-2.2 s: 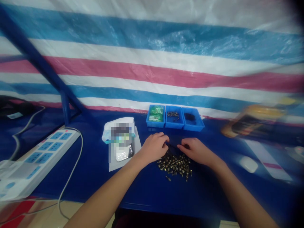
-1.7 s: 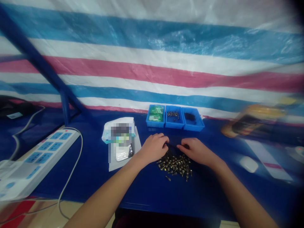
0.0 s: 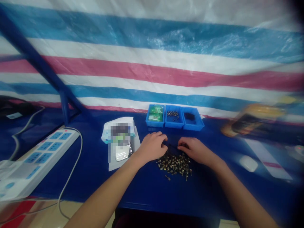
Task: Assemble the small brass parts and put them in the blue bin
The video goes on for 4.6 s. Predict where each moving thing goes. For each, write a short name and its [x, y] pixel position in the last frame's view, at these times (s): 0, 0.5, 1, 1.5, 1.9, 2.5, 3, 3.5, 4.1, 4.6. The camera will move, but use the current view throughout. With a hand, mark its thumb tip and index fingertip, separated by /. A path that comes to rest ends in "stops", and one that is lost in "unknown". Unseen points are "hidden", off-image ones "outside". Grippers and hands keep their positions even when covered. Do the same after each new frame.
small black ring: hidden hidden hidden hidden hidden [166, 136] [169, 137] stops
left hand: [163, 145]/[166, 143] [161, 145]/[165, 144] [161, 143]/[165, 143] [161, 144]/[166, 143] [161, 140]/[166, 141] [163, 137]/[169, 136] [167, 137]/[171, 137] [170, 135]/[171, 136] [171, 137]/[172, 137] [169, 137]/[172, 137]
right hand: [179, 148]/[180, 149] [179, 148]/[179, 149] [181, 147]/[179, 148] [180, 147]/[179, 149] [181, 147]/[179, 148] [179, 142]/[180, 147] [179, 143]/[179, 145] [181, 143]/[179, 143] [179, 141]/[182, 146] [184, 130]/[182, 129]

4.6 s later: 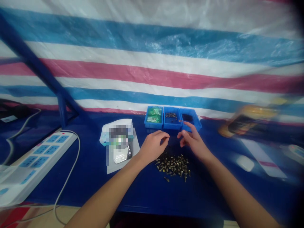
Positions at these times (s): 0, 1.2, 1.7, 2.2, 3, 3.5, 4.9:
left hand: [167, 139]/[171, 138] [167, 140]/[170, 139] [167, 143]/[169, 143] [169, 143]/[171, 142] [174, 144]/[173, 147] [173, 141]/[173, 140] [166, 144]/[167, 146]
right hand: [183, 132]/[180, 130] [182, 133]/[182, 131] [177, 143]/[175, 145] [178, 139]/[178, 138] [174, 140]/[175, 146] [177, 138]/[176, 141] [174, 147]/[172, 148]

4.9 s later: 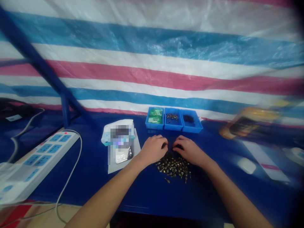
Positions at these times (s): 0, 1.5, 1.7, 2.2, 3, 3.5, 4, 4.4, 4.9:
small brass part: hidden hidden hidden hidden [175, 140] [174, 141] [175, 140] [175, 139] [173, 118]
left hand: [167, 145]/[168, 147] [155, 128]/[150, 133] [155, 129]/[151, 133] [155, 129]/[151, 133] [176, 147]/[174, 144] [175, 146]/[174, 147] [173, 143]/[172, 145] [174, 145]/[172, 147] [171, 144]/[168, 145]
right hand: [175, 148]/[173, 149] [180, 144]/[174, 142] [180, 144]/[175, 142] [180, 144]/[176, 144] [178, 141]/[175, 140] [176, 143]/[174, 143] [186, 131]/[189, 139] [179, 141]/[176, 139] [175, 120]/[175, 120]

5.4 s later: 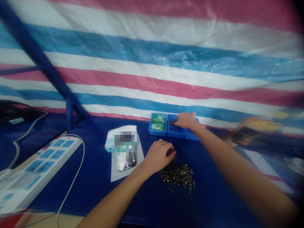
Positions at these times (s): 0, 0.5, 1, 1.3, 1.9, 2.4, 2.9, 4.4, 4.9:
small brass part: hidden hidden hidden hidden hidden [183, 164] [182, 152] [180, 152] hidden
left hand: [175, 152]/[172, 152] [175, 151]/[173, 151] [173, 151]/[173, 151] [176, 149]/[173, 146] [170, 145]/[171, 145] [171, 148]/[173, 148] [174, 151]/[176, 150] [180, 155]/[179, 155] [177, 150]/[176, 151]
right hand: [177, 123]/[179, 123] [185, 135]/[183, 135] [178, 149]/[177, 152] [182, 147]/[180, 147] [188, 148]/[185, 147] [187, 164]/[182, 164] [184, 155]/[183, 154] [181, 152]/[182, 159] [185, 145]/[185, 139]

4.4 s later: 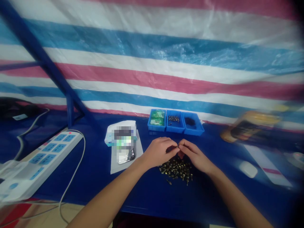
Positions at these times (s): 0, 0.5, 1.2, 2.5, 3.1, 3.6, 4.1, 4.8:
small brass part: hidden hidden [178, 157] [180, 145] [177, 144] [175, 145] [178, 143] [182, 148]
left hand: [178, 149]/[177, 149] [176, 144]/[174, 146] [172, 142]/[172, 144] [179, 147]/[181, 146] [177, 148]/[176, 147] [179, 149]/[177, 145] stops
right hand: [179, 146]/[180, 152] [184, 139]/[184, 134] [180, 160]/[175, 158] [180, 146]/[180, 143] [178, 147]/[177, 150] [179, 146]/[177, 148] [181, 143]/[180, 144] [182, 140]/[188, 153]

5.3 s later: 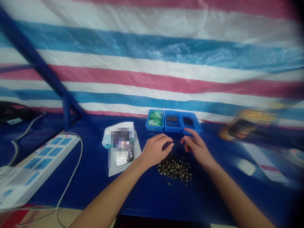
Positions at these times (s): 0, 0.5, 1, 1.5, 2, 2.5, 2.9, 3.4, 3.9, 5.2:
small brass part: hidden [179, 156] [179, 146] [185, 146] [184, 145] hidden hidden hidden hidden hidden
right hand: [186, 136]/[184, 130] [183, 157]/[178, 158] [181, 147]/[180, 147] [183, 138]/[188, 151] [183, 139]/[188, 149] [180, 150]/[177, 149] [180, 160]/[174, 158] [181, 148]/[176, 149] [182, 148]/[180, 149] [183, 143]/[182, 143]

